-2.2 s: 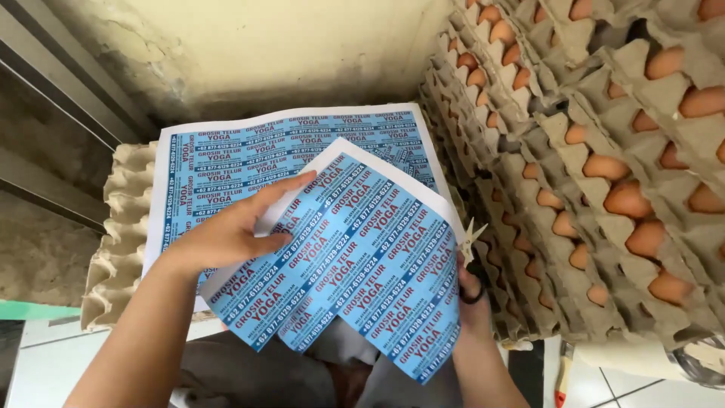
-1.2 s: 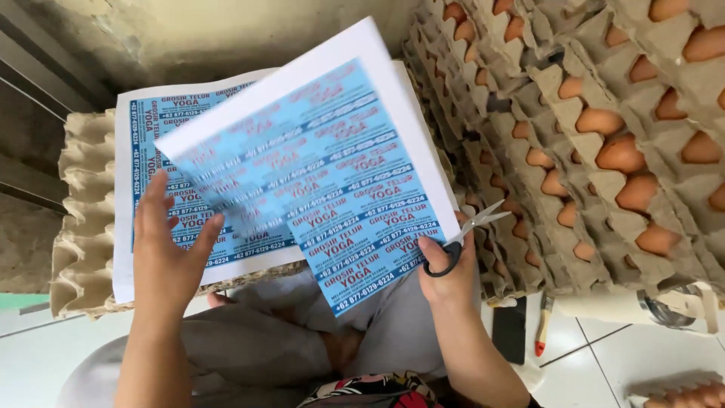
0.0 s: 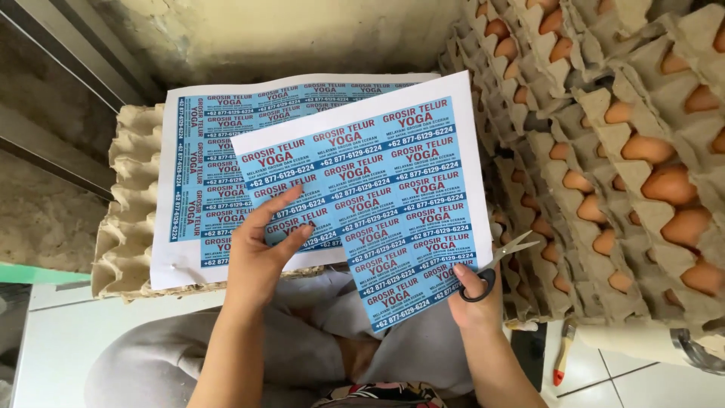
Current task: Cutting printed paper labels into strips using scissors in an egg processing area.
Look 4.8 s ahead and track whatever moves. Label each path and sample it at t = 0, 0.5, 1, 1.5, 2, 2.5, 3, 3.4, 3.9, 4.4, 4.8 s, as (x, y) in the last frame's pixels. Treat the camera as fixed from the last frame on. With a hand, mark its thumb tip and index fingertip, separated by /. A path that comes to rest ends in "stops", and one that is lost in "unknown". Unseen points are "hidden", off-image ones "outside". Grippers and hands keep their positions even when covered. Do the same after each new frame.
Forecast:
partly cut sheet of blue labels: (368, 198) (363, 218) (359, 215) stops
black-handled scissors: (493, 263) (532, 277) (373, 304) (362, 295) (356, 295) stops
left hand: (308, 231)/(293, 191) (307, 240)/(300, 204) (309, 243)/(303, 206) stops
right hand: (451, 263)/(476, 221) (484, 287)/(524, 255) (371, 320)/(364, 300) (364, 307)/(356, 296) (356, 312)/(354, 290) stops

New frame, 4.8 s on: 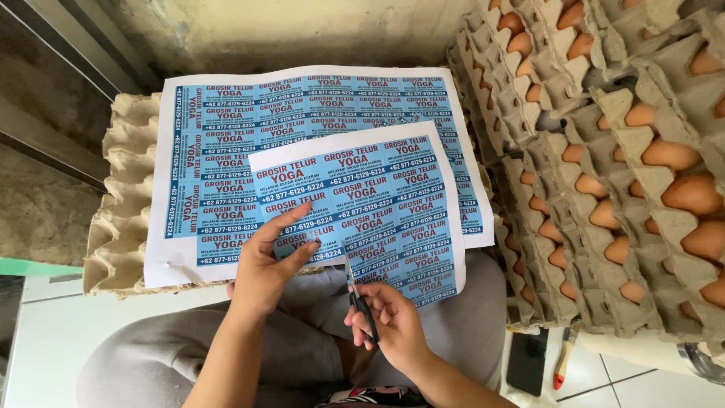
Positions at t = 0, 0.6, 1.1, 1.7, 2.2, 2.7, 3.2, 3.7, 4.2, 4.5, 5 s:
partly cut sheet of blue labels: (364, 215) (365, 218) (366, 219) (366, 219) (367, 221) (369, 222) (369, 224) (370, 225) (374, 228) stops
left hand: (314, 246)/(308, 206) (318, 251)/(312, 211) (318, 251)/(314, 210) (319, 252)/(315, 212) (319, 254)/(316, 213) (320, 254)/(317, 213) (322, 257)/(319, 216) (322, 257)/(320, 215) stops

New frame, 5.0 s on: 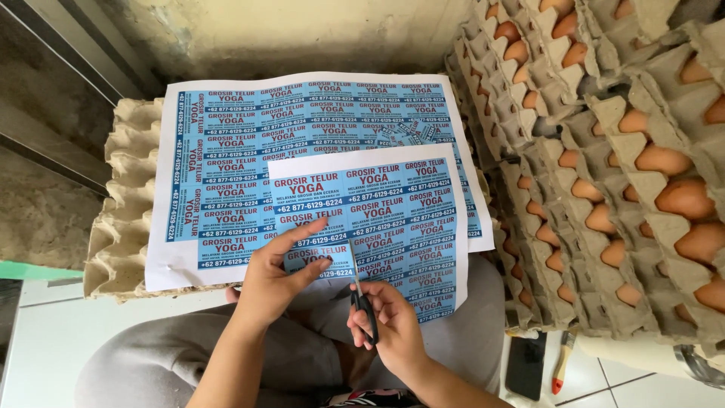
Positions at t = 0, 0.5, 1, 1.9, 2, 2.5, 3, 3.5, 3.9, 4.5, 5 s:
partly cut sheet of blue labels: (376, 231) (363, 229) (358, 220) (282, 235) (280, 232) (308, 273) (371, 248) (377, 244) (371, 237) stops
black-handled scissors: (360, 295) (382, 310) (382, 259) (450, 158) (465, 201) (435, 284) (494, 247) (490, 239) (408, 313) (358, 305) (356, 305)
small cut blue label: (319, 262) (305, 262) (337, 275) (482, 146) (482, 146) (482, 146) hidden hidden hidden hidden hidden
left hand: (326, 264)/(324, 223) (316, 260)/(306, 211) (304, 267)/(296, 217) (215, 241)/(208, 225) (216, 251)/(208, 237) (231, 299)/(228, 287) (262, 253)/(226, 205) (306, 257)/(294, 218) stops
right hand: (356, 312)/(352, 292) (367, 334)/(368, 295) (362, 271)/(377, 238) (433, 179)/(445, 144) (441, 216)/(451, 179) (418, 294)/(420, 249) (463, 255)/(474, 230) (465, 240)/(490, 210) (387, 325)/(396, 289) (343, 321)/(356, 304) (338, 324)/(357, 304)

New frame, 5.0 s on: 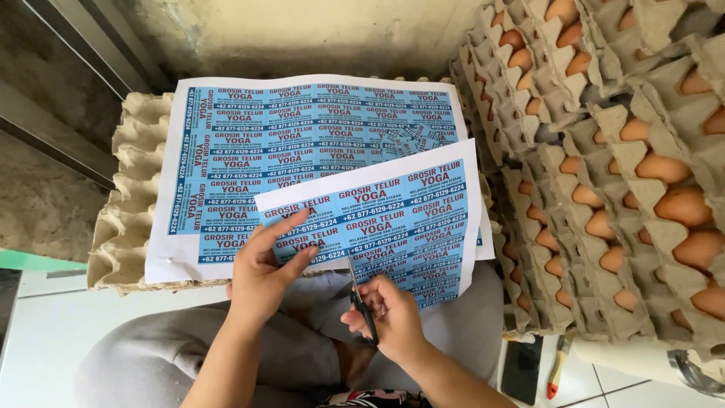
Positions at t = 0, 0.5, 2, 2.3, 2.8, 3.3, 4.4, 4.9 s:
partly cut sheet of blue labels: (379, 229) (379, 229) (383, 232) (387, 234) (388, 234) (387, 233) (391, 237) (398, 241)
left hand: (314, 253)/(304, 215) (313, 251)/(303, 213) (319, 259)/(310, 220) (321, 260)/(312, 222) (321, 262)/(314, 224) (322, 260)/(314, 220) (326, 264)/(320, 226) (329, 266)/(324, 226)

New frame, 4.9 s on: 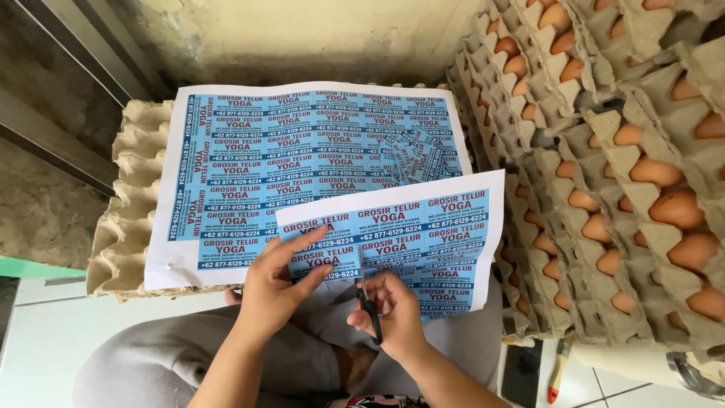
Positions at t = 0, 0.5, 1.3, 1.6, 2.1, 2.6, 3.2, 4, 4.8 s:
partly cut sheet of blue labels: (397, 245) (393, 244) (398, 248) (399, 247) (395, 245) (381, 236) (384, 232) (342, 200) (275, 193)
black-handled scissors: (366, 299) (366, 298) (368, 298) (368, 298) (366, 296) (475, 275) (515, 220) (381, 87) (427, 304)
left hand: (328, 270)/(323, 231) (328, 271)/(324, 232) (331, 274)/(328, 234) (331, 274)/(327, 233) (329, 271)/(325, 231) (318, 269)/(305, 226) (263, 257)/(233, 204) (295, 257)/(300, 218) (256, 248)/(241, 205)
right hand: (347, 319)/(362, 293) (348, 316)/(363, 296) (349, 314)/(364, 293) (350, 313)/(364, 294) (349, 316)/(362, 295) (439, 286)/(475, 248) (478, 235)/(488, 200) (394, 116)/(383, 61) (406, 323)/(419, 290)

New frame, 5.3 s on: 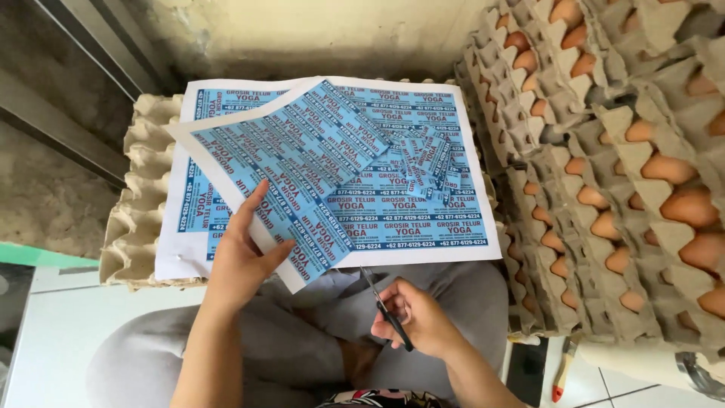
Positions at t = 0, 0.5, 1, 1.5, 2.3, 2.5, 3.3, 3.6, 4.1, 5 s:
partly cut sheet of blue labels: (283, 170) (294, 173) (298, 173) stops
black-handled scissors: (384, 309) (370, 310) stops
left hand: (290, 244)/(266, 184) (305, 250)/(282, 186) (310, 252)/(286, 189) (311, 254)/(288, 191) (310, 254)/(288, 190) (310, 253)/(288, 190) (309, 251)/(290, 192) stops
right hand: (372, 328)/(381, 305) (356, 329)/(367, 305) (357, 330)/(367, 302) (356, 328)/(367, 302) stops

